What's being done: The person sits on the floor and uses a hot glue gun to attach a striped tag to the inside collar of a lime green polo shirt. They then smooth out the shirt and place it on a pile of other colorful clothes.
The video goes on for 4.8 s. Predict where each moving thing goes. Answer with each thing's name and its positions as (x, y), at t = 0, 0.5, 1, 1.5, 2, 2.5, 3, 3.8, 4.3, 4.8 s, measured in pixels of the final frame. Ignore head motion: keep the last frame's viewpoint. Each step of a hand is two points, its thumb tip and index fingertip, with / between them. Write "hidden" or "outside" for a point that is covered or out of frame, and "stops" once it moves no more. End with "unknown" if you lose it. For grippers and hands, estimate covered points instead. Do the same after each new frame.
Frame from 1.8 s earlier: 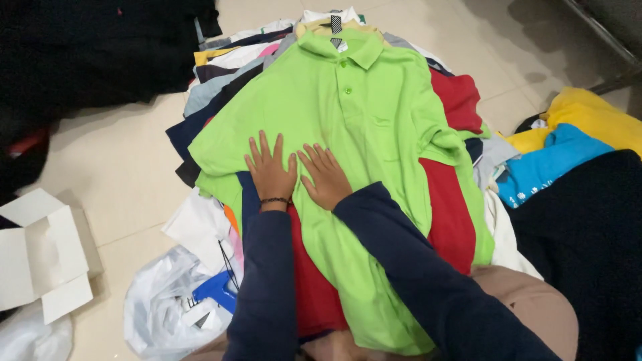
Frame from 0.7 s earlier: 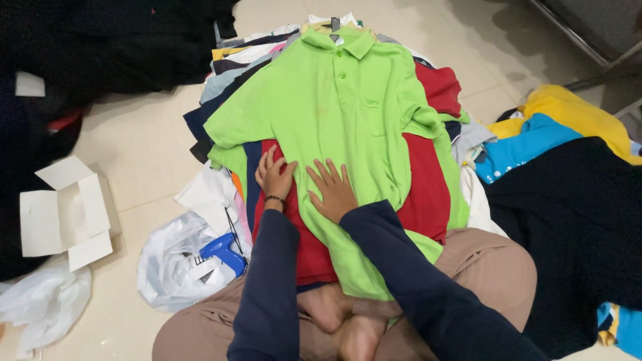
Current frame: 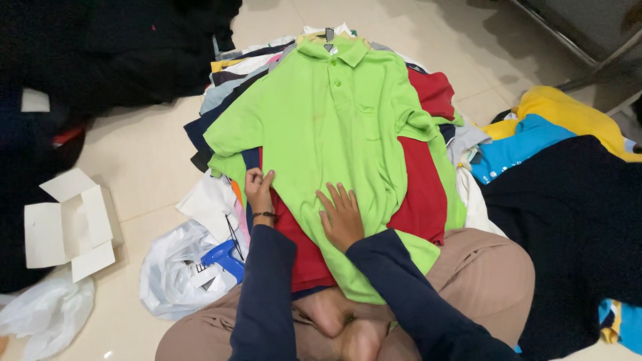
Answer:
lime green polo shirt: (336, 155) (335, 156) (341, 153) (337, 148) (344, 146) (337, 141) (337, 142) (337, 144) (334, 136) (336, 137)
left hand: (270, 171)/(259, 174) (270, 177)/(253, 177) (291, 189)/(289, 185) (289, 192)/(288, 191) (294, 227)/(292, 218) (280, 222)/(285, 226) (283, 232)/(284, 243) (276, 234)/(276, 228) (287, 246)/(287, 257) (291, 258)/(291, 269)
right hand: (321, 212)/(316, 191) (320, 211)/(319, 187) (322, 209)/(322, 185) (322, 217)/(319, 215) (325, 243)/(325, 222) (329, 247)/(332, 243) (329, 252)/(332, 248) (322, 265)/(326, 260) (319, 274)/(323, 261) (320, 290)/(320, 275)

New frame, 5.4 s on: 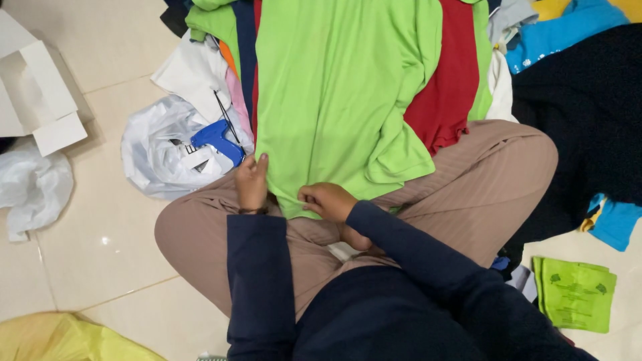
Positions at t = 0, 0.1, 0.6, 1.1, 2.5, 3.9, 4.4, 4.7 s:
lime green polo shirt: (346, 28) (348, 30) (338, 36) (343, 33) (352, 47) (359, 43) (354, 45) (352, 43)
left hand: (261, 158)/(263, 157) (272, 161)/(270, 165) (282, 168)/(280, 158) (275, 154)/(264, 141) (363, 168)/(352, 158) (319, 178)/(324, 172) (325, 196)/(325, 198) (290, 174)/(274, 164)
right hand: (304, 210)/(305, 202) (309, 210)/(309, 204) (360, 174)/(352, 161) (382, 160)/(378, 155) (444, 137)/(444, 133) (457, 134)/(460, 164) (450, 157)/(457, 167) (361, 200)/(362, 182)

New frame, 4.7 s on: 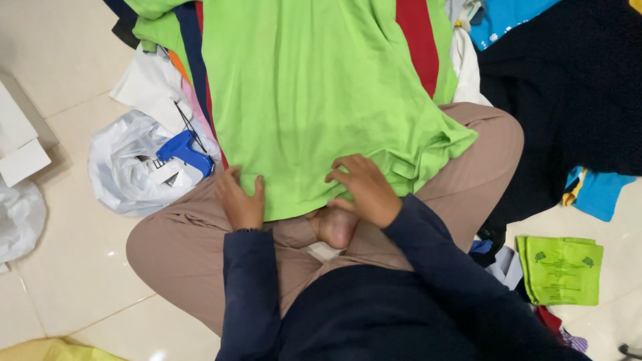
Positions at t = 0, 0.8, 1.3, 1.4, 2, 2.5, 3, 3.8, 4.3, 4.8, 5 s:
lime green polo shirt: (306, 42) (307, 45) (310, 47) (309, 42) (311, 39) (313, 43) (324, 30) (318, 30) (319, 32) (313, 56) (310, 56)
left hand: (263, 180)/(245, 172) (242, 186)/(218, 157) (333, 193)/(337, 184) (330, 192)/(342, 183) (335, 202)/(346, 198) (339, 203)/(352, 201) (342, 124)/(343, 90) (298, 74)/(287, 50) (303, 80)/(285, 47) (339, 58)/(332, 25) (346, 27)/outside
right hand: (335, 199)/(333, 181) (341, 185)/(333, 178) (432, 162)/(418, 155) (444, 160)/(428, 157) (456, 149)/(474, 135) (468, 156)/(480, 147) (390, 43)/(407, 23) (434, 33)/(444, 29) (366, 42)/(378, 6) (340, 46)/(344, 7) (348, 13)/outside

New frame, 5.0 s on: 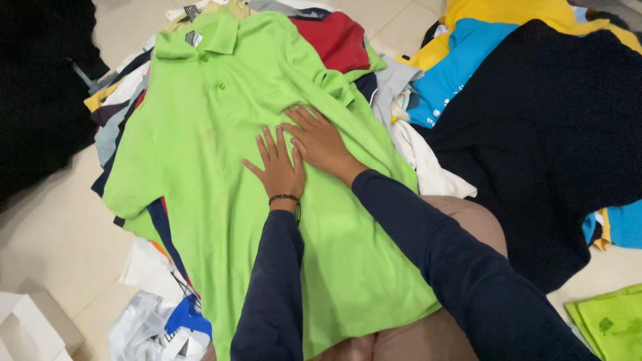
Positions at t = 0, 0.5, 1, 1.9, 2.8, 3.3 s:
lime green polo shirt: (271, 186) (259, 186) (245, 178) (248, 179) (263, 185) (269, 182)
left hand: (295, 150)/(279, 128) (278, 83)/(261, 56) (291, 73)/(265, 55) (290, 92)/(295, 60) (303, 72)/(298, 68) (303, 72)/(298, 66)
right hand: (292, 140)/(280, 126) (297, 60)/(314, 54) (296, 55)/(285, 59) (360, 36)/(354, 26) (375, 52)/(397, 28) (297, 45)/(301, 38)

